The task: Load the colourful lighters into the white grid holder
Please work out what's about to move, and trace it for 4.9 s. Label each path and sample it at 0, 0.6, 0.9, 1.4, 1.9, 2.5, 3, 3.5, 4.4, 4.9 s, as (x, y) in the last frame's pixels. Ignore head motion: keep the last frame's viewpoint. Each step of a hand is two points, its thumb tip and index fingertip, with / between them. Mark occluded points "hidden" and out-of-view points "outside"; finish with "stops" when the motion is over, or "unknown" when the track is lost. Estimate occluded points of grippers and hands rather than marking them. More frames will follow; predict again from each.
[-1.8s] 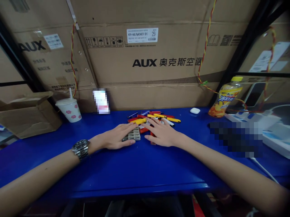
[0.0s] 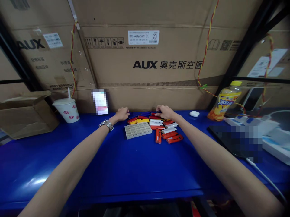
blue lighter: (130, 118) (123, 116) (125, 116) (124, 118) (124, 123) (122, 121) (124, 118) (125, 121) (128, 122) (129, 123)
blue lighter: (145, 116) (138, 125) (140, 125) (149, 113) (152, 114) (153, 115) (151, 115) (146, 114) (139, 118) (132, 123)
left hand: (129, 114)/(129, 113) (127, 117)/(125, 116) (126, 118)/(128, 115) (129, 115)/(128, 122) (126, 114)/(125, 125) (122, 117)/(126, 117) (123, 111)/(128, 117) (126, 117)/(125, 117) (129, 120)/(129, 118) (128, 117)/(129, 120)
right hand: (155, 114)/(156, 111) (140, 120)/(144, 120) (143, 129)/(141, 124) (149, 117)/(148, 117) (147, 109)/(155, 118) (146, 115)/(153, 120) (151, 107)/(149, 118) (146, 111)/(147, 116) (139, 116)/(142, 119) (133, 123)/(136, 127)

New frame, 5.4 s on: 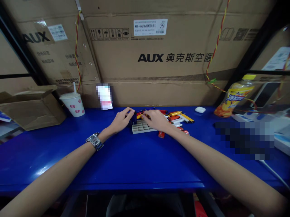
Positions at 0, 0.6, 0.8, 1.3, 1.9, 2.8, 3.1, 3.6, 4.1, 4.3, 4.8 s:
blue lighter: hidden hidden hidden (135, 110) (126, 109) (123, 107) (120, 111) (124, 111) (122, 109) (122, 107) (132, 117)
blue lighter: hidden hidden hidden (148, 108) (154, 101) (155, 109) (158, 111) (159, 112) (158, 113) stops
left hand: (133, 111)/(134, 114) (131, 109)/(131, 118) (129, 107)/(131, 114) (137, 110)/(136, 110) (125, 110)/(128, 112) (124, 105)/(124, 107) (127, 105)/(124, 114) (130, 111)/(123, 117) (132, 111)/(124, 113) (129, 106)/(126, 109) (136, 118)/(134, 113)
right hand: (144, 115)/(143, 118) (156, 109)/(152, 109) (153, 109)/(147, 107) (151, 112)/(150, 109) (150, 102)/(152, 104) (151, 107)/(152, 112) (156, 102)/(158, 116) (159, 104)/(158, 114) (159, 101)/(156, 116) (159, 102)/(156, 118) (156, 103)/(155, 119)

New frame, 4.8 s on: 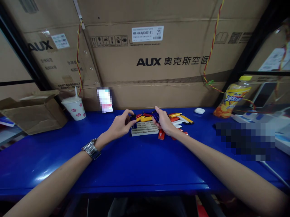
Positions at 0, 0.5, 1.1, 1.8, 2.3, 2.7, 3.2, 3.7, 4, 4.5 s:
white grid holder: (145, 128) (145, 128) (145, 128) (145, 128) (145, 128) (145, 128) (145, 128) (145, 128) (140, 128) (139, 126)
blue lighter: (155, 116) (154, 116) (142, 123) (131, 127) stops
blue lighter: hidden hidden hidden hidden hidden (147, 111) (140, 114) (133, 114) (123, 108) (122, 116)
left hand: (136, 121)/(134, 116) (138, 120)/(134, 113) (138, 120)/(137, 112) (136, 122)/(135, 111) (136, 119)/(134, 112) (134, 117)/(133, 114) (136, 119)/(137, 109) (135, 117)/(134, 113) (126, 108)/(123, 108) (122, 106)/(122, 118)
right hand: (155, 106)/(155, 121) (155, 106)/(148, 115) (148, 112)/(142, 113) (150, 111)/(145, 113) (151, 104)/(149, 106) (150, 113)/(151, 112) (143, 116)/(140, 112) (143, 128)/(140, 114) (143, 134)/(141, 127) (142, 131)/(142, 125)

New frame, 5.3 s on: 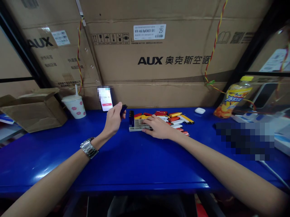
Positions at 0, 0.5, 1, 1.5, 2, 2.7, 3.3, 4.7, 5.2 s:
blue lighter: (123, 110) (131, 115) (132, 120) (132, 122) (132, 122) (131, 121) hidden hidden hidden
left hand: (122, 102)/(126, 112) (131, 110)/(129, 109) (132, 117)/(132, 114) (134, 118)/(134, 117) (135, 117)/(135, 116) (136, 121)/(136, 115) (136, 121)/(136, 112) (138, 119)/(138, 112) (139, 119)/(139, 113)
right hand: (143, 130)/(142, 124) (143, 130)/(142, 124) (144, 130)/(142, 124) (144, 130)/(143, 124) (144, 130)/(143, 124) (162, 116)/(158, 114) (159, 120)/(160, 118) (160, 122)/(159, 122) (157, 119)/(155, 116)

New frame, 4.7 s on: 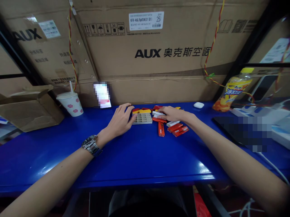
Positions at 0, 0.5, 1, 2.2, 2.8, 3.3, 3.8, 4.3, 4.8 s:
white lighter: (158, 113) (156, 111) (147, 118) (138, 113) (136, 117) (132, 119) (133, 119) (132, 118) (127, 113)
white lighter: (159, 116) (157, 114) (151, 119) (153, 115) (152, 106) (159, 101) (162, 105) (162, 105) (147, 108)
left hand: (136, 115)/(136, 108) (137, 115)/(136, 108) (141, 121)/(148, 114) (137, 117)/(139, 114) (141, 116)/(136, 122) (140, 116)/(131, 126) (139, 119)/(132, 124) (139, 118)/(132, 123) (134, 113)/(128, 118)
right hand: (158, 117)/(158, 117) (156, 114)/(154, 111) (142, 120)/(140, 121) (153, 116)/(153, 117) (152, 108)/(153, 107) (154, 103)/(156, 105) (161, 97)/(163, 108) (163, 96)/(162, 108) (146, 104)/(151, 109)

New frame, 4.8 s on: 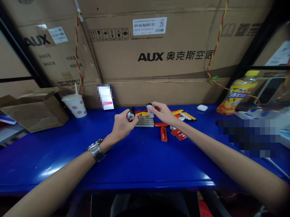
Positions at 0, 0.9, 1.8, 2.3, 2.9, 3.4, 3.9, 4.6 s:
white lighter: (130, 116) (131, 115) (139, 113) stops
white lighter: (150, 110) (137, 113) (137, 113) hidden hidden hidden hidden hidden
left hand: (136, 115)/(131, 120) (136, 116)/(131, 119) (133, 117)/(133, 109) (133, 117)/(133, 109) (135, 117)/(135, 111) (136, 118)/(137, 114) stops
right hand: (149, 107)/(154, 112) (139, 106)/(142, 112) (142, 109)/(143, 110) unknown

